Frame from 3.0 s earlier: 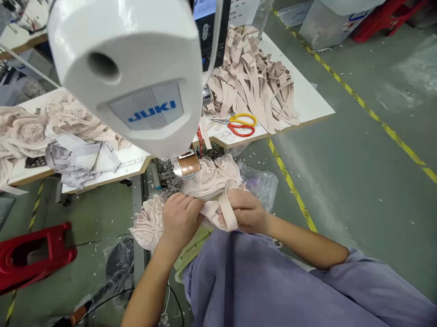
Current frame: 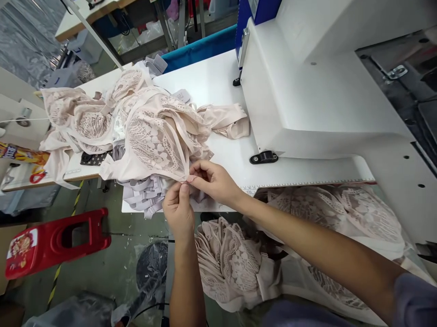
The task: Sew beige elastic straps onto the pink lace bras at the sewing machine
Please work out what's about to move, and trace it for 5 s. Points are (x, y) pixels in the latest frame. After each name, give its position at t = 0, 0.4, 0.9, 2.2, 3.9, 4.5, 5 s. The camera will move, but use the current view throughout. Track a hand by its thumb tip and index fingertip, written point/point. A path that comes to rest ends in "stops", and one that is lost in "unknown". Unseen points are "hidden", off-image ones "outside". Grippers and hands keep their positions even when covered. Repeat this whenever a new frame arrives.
pink lace bra: (328, 283) (328, 283) hidden hidden outside hidden hidden
pink lace bra: (156, 144) (162, 144) (123, 146) hidden hidden hidden hidden
left hand: (185, 185)/(187, 179) (186, 184)/(189, 180) (187, 186)/(190, 180) (166, 195)/(174, 205) outside/(422, 326) unknown
right hand: (187, 178)/(191, 178) (189, 180)/(192, 177) (182, 179)/(186, 174) (183, 193)/(179, 188) outside unknown

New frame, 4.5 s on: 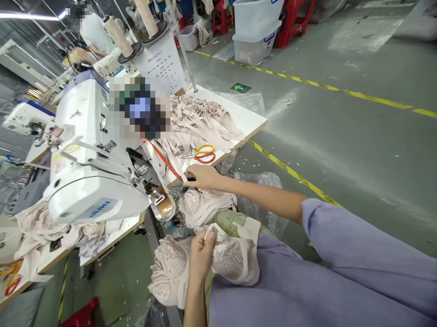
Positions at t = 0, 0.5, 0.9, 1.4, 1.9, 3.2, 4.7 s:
pink lace bra: (234, 257) (202, 263) (199, 273) (206, 268) (204, 261) (201, 255) (176, 227)
beige elastic strap: hidden hidden (194, 233) (191, 227) (195, 219) (199, 226) hidden
left hand: (212, 232)/(214, 245) (178, 244)/(183, 257) (182, 254)/(189, 257) (192, 244)/(196, 257) (190, 242)/(199, 251) (204, 248)/(206, 244) (161, 217)/(166, 210)
right hand: (188, 187)/(190, 180) (184, 197)/(186, 193) (200, 243)/(199, 243) (194, 233)/(193, 229) (192, 216)/(195, 219) (195, 235)/(201, 239) (157, 194)/(154, 195)

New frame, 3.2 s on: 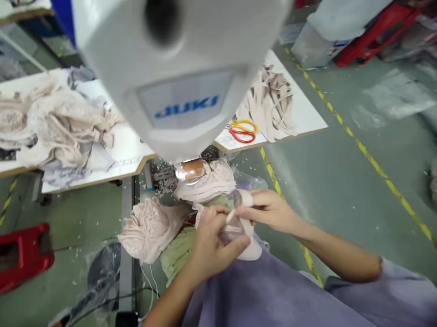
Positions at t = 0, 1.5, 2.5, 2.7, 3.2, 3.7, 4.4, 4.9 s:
pink lace bra: (236, 236) (215, 192) (216, 190) (216, 188) (219, 182) (217, 180) (225, 178) (222, 176)
left hand: (245, 230)/(242, 225) (195, 171)/(200, 166) (194, 169)/(196, 164) (197, 166)/(198, 163) (193, 172)/(194, 169) (194, 171)/(196, 170) (214, 181)/(202, 159) (208, 178)/(203, 157)
right hand: (238, 211)/(236, 218) (195, 140)/(190, 139) (196, 140)/(202, 138) (197, 138)/(201, 137) (193, 137)/(194, 135) (194, 138)/(197, 137) (197, 138)/(199, 139) (197, 137)/(197, 134)

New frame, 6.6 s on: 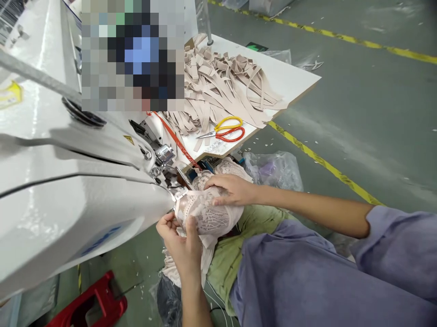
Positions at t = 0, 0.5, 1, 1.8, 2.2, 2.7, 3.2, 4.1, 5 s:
pink lace bra: (210, 214) (238, 274) (238, 243) (235, 244) (225, 232) (205, 234) (198, 241) (202, 242) (199, 237)
beige elastic strap: (199, 204) (206, 212) (125, 285) (213, 240) (208, 235) (202, 229) (213, 239) (221, 241) (225, 223)
left hand: (187, 216)/(173, 216) (205, 238)/(216, 246) (73, 298)/(74, 308) (212, 244)/(217, 256) unknown
right hand: (212, 205)/(204, 191) (247, 260)/(254, 262) unknown

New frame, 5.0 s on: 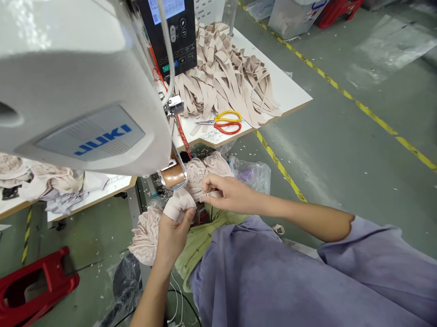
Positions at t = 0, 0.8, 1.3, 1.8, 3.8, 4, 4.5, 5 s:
pink lace bra: (182, 204) (193, 204) (180, 201) (168, 191) (180, 184) (180, 183) (181, 178) (182, 179)
beige elastic strap: (208, 195) (210, 190) (205, 185) (179, 171) hidden hidden hidden (195, 180)
left hand: (195, 208)/(198, 209) (200, 198)/(198, 199) (158, 216)/(172, 194) (182, 208)/(169, 185) (181, 190)/(168, 171) (182, 190)/(168, 170) (184, 189)/(172, 168) (182, 192)/(168, 171)
right hand: (209, 198)/(206, 193) (206, 198)/(202, 200) (197, 193)/(194, 194) (179, 173)/(186, 172) (167, 150)/(157, 143) (166, 149)/(161, 144) (170, 148)/(163, 143) (184, 141)/(181, 134)

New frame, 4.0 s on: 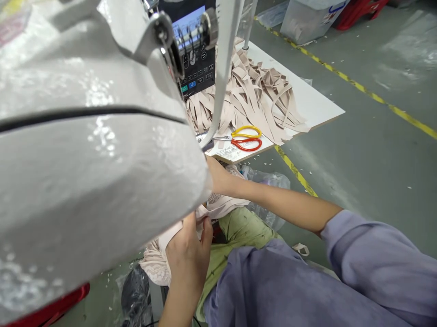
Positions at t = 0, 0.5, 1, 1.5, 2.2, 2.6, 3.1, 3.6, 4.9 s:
pink lace bra: (201, 213) (202, 208) (203, 207) (198, 215) (221, 249) (211, 240) (214, 227) (206, 230) (196, 233)
beige elastic strap: hidden hidden (217, 210) (222, 206) (210, 254) (206, 238) (204, 231) (196, 232) (188, 238)
red and yellow scissors: (241, 138) (241, 138) (241, 138) (241, 138) (241, 138) (241, 138) (235, 137) (263, 233) (229, 240)
left hand: (203, 219)/(188, 197) (205, 219)/(192, 196) (203, 222)/(188, 198) (221, 235)/(185, 213) (211, 240)/(216, 252) (208, 243)/(214, 250) (207, 233)/(208, 238) (198, 236)/(200, 241) (192, 237)/(197, 246)
right hand: (186, 175)/(181, 169) (190, 173)/(183, 168) (205, 167)/(202, 158) (215, 218)/(213, 203) (217, 235)/(213, 234) (213, 245)/(206, 232) (247, 144)/(242, 141) (265, 246)/(253, 229) (230, 253)/(219, 234)

